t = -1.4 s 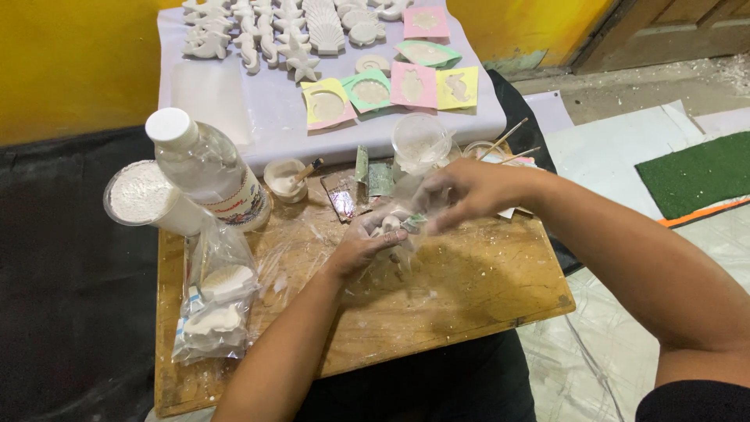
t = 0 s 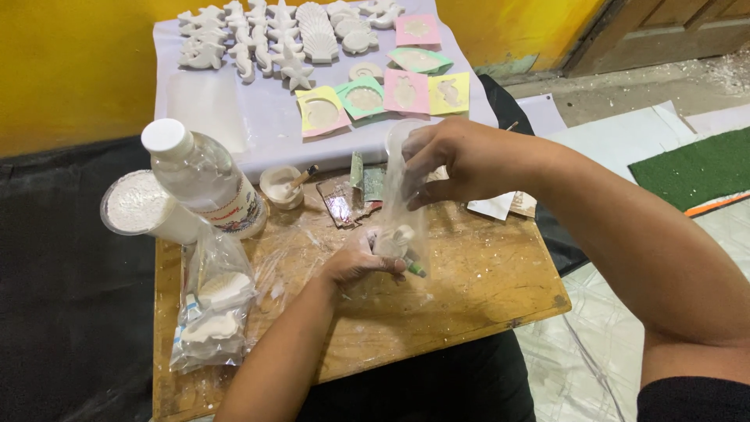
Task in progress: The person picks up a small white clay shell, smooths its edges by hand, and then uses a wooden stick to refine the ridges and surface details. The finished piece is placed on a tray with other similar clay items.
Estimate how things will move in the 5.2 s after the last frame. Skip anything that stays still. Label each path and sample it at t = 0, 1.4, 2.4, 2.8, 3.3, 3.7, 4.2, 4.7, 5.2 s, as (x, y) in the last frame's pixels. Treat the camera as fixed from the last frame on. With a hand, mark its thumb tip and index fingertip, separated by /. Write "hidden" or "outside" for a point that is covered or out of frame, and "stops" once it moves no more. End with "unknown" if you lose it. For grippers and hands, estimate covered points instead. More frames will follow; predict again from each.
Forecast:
clear plastic bag with white clay pieces and paint: (401, 223) (384, 204) (395, 215) (397, 218) (390, 213) (387, 213) (390, 220) (391, 219) (404, 220)
thin wooden stick: hidden (500, 165) (440, 160) (422, 174) (412, 162) (409, 171) hidden hidden hidden
left hand: (410, 272)/(408, 251) (407, 232)/(391, 211) (401, 243)/(397, 219) (401, 241)/(394, 213) (400, 238)/(393, 210) (401, 236)/(391, 214) (394, 225)/(394, 219) (393, 221)/(395, 222) (406, 249)/(401, 231)
right hand: (413, 203)/(397, 200) (501, 172)/(529, 148) (470, 95)/(469, 112) (417, 170)/(418, 174) (409, 164)/(411, 167) (399, 182)/(398, 181) (411, 210)/(411, 198) (429, 210)/(424, 197) (419, 161)/(396, 148)

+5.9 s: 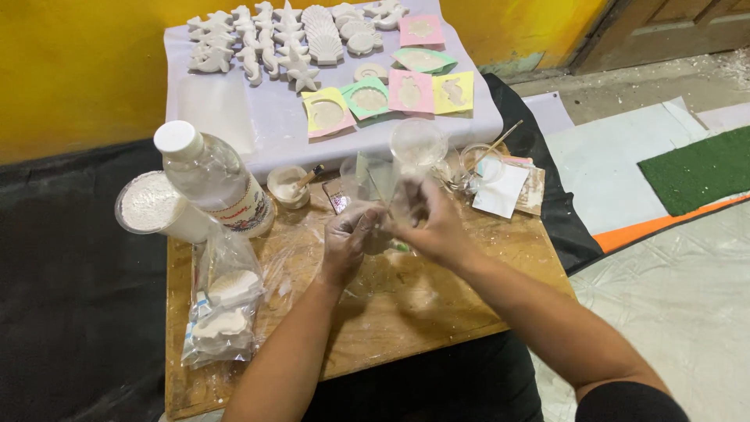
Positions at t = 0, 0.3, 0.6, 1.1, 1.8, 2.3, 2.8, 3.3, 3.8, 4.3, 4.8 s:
clear plastic bag with white clay pieces and paint: (380, 211) (377, 211) (374, 213) (374, 223) (400, 208) (360, 199) (369, 199) (365, 200) (372, 201) (367, 205) (364, 203)
thin wooden stick: hidden hidden (403, 204) (402, 207) (388, 184) (378, 168) (389, 170) (375, 177) stops
left hand: (371, 204)/(379, 211) (367, 207)/(384, 214) (349, 204)/(368, 209) (355, 207)/(360, 214) (393, 222)/(397, 222) (357, 199)/(364, 206) (367, 204)/(370, 205) (357, 205)/(364, 209) (370, 206)/(371, 225) (360, 200)/(371, 214) (350, 196)/(362, 205)
right hand: (384, 223)/(399, 191) (382, 224)/(387, 220) (392, 212)/(391, 216) (385, 210)/(389, 220) (422, 176)/(424, 183) (377, 232)/(383, 216) (381, 227)/(386, 225) (388, 231)/(384, 226) (389, 215)/(394, 212) (380, 222)/(387, 214) (368, 246)/(369, 230)

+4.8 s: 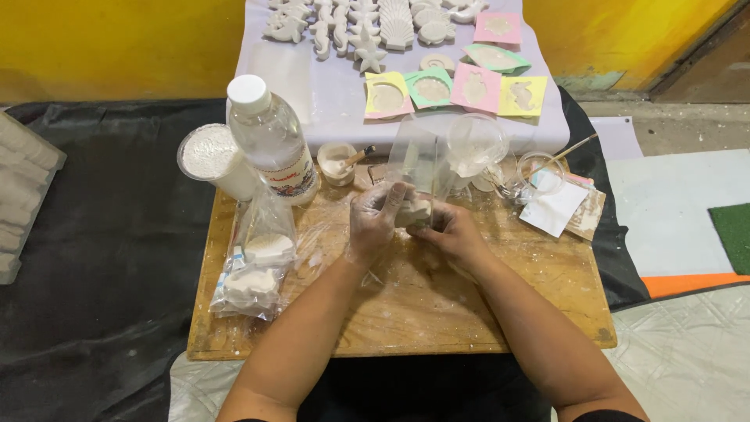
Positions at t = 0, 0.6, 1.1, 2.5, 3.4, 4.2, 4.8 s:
clear plastic bag with white clay pieces and paint: (416, 190) (414, 211) (347, 245) (253, 261) stops
thin wooden stick: (436, 170) hidden hidden hidden (284, 247) stops
left hand: (403, 180)/(413, 191) (404, 185)/(406, 188) (413, 193)/(420, 196) (436, 218)/(437, 218) (425, 205)/(421, 208) (406, 181)/(400, 195) (392, 194)/(387, 198)
right hand: (409, 235)/(412, 219) (414, 213)/(423, 226) (350, 207)/(359, 217) (269, 232)/(281, 237) (459, 218)/(466, 232) (417, 187)/(422, 184) (302, 92)/(320, 92)

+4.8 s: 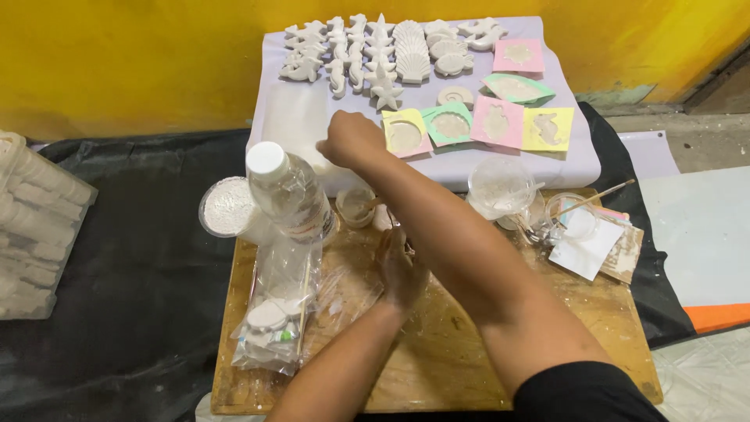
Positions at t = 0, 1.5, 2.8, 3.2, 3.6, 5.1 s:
empty clear plastic bag: hidden (324, 107) (443, 252) (452, 279) (457, 288) (441, 296)
left hand: (416, 244)/(410, 249) (426, 231)/(428, 241) (446, 244)/(447, 246) (456, 262)/(455, 267) (455, 254)/(454, 252) (440, 252)/(434, 237)
right hand: (321, 143)/(339, 140) (359, 129)/(364, 108) (468, 278)/(473, 277) (482, 268)/(495, 251) (483, 259)/(487, 263) (421, 58)/(414, 45)

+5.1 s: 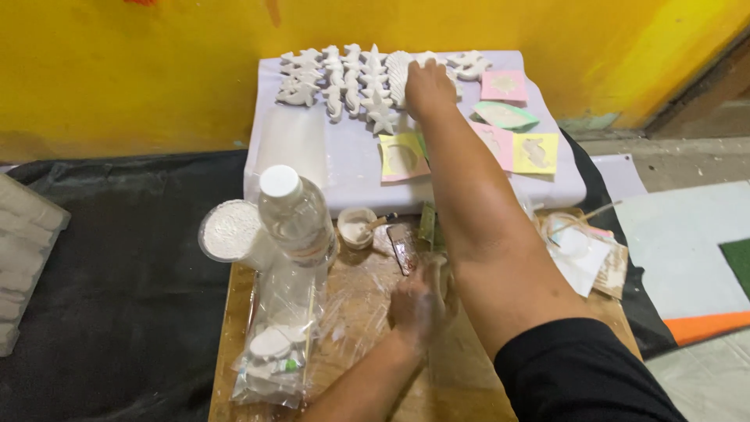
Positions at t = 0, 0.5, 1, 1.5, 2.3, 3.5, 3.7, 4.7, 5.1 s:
empty clear plastic bag: (451, 322) (451, 340) (449, 341) (463, 321) (476, 361) stops
white ridged clay shell: hidden hidden hidden (416, 56) (459, 279) (459, 278) (451, 288) (452, 301) (454, 282)
white ridged clay shell: hidden hidden hidden (432, 58) (468, 297) (465, 298) hidden hidden hidden
left hand: (451, 277)/(444, 263) (462, 282)/(437, 260) (447, 289)/(435, 258) (454, 277)/(454, 263) (440, 278)/(455, 258) (456, 281)/(442, 256) (431, 268)/(446, 264) (461, 281)/(461, 276) (455, 281)/(456, 264)
right hand: (421, 88)/(413, 75) (407, 89)/(399, 79) (406, 86)/(401, 82) (409, 81)/(424, 39) (473, 295)/(464, 245) (471, 290)/(462, 253) (463, 292)/(451, 266) (453, 302)/(443, 279) (454, 300)/(452, 268)

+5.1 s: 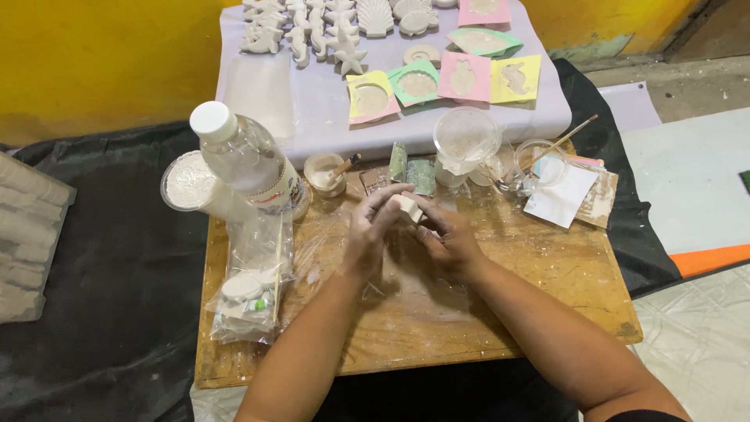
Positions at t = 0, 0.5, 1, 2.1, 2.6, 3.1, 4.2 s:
left hand: (399, 202)/(407, 189) (374, 193)/(404, 184) (371, 193)/(410, 184) (382, 197)/(413, 195) (414, 214)/(407, 193) (415, 218)/(410, 196) (413, 212)/(404, 188)
right hand: (412, 227)/(409, 196) (414, 220)/(414, 197) (417, 219)/(418, 205) (401, 235)/(418, 189) (406, 223)/(439, 184) (413, 224)/(427, 185) (414, 230)/(423, 189)

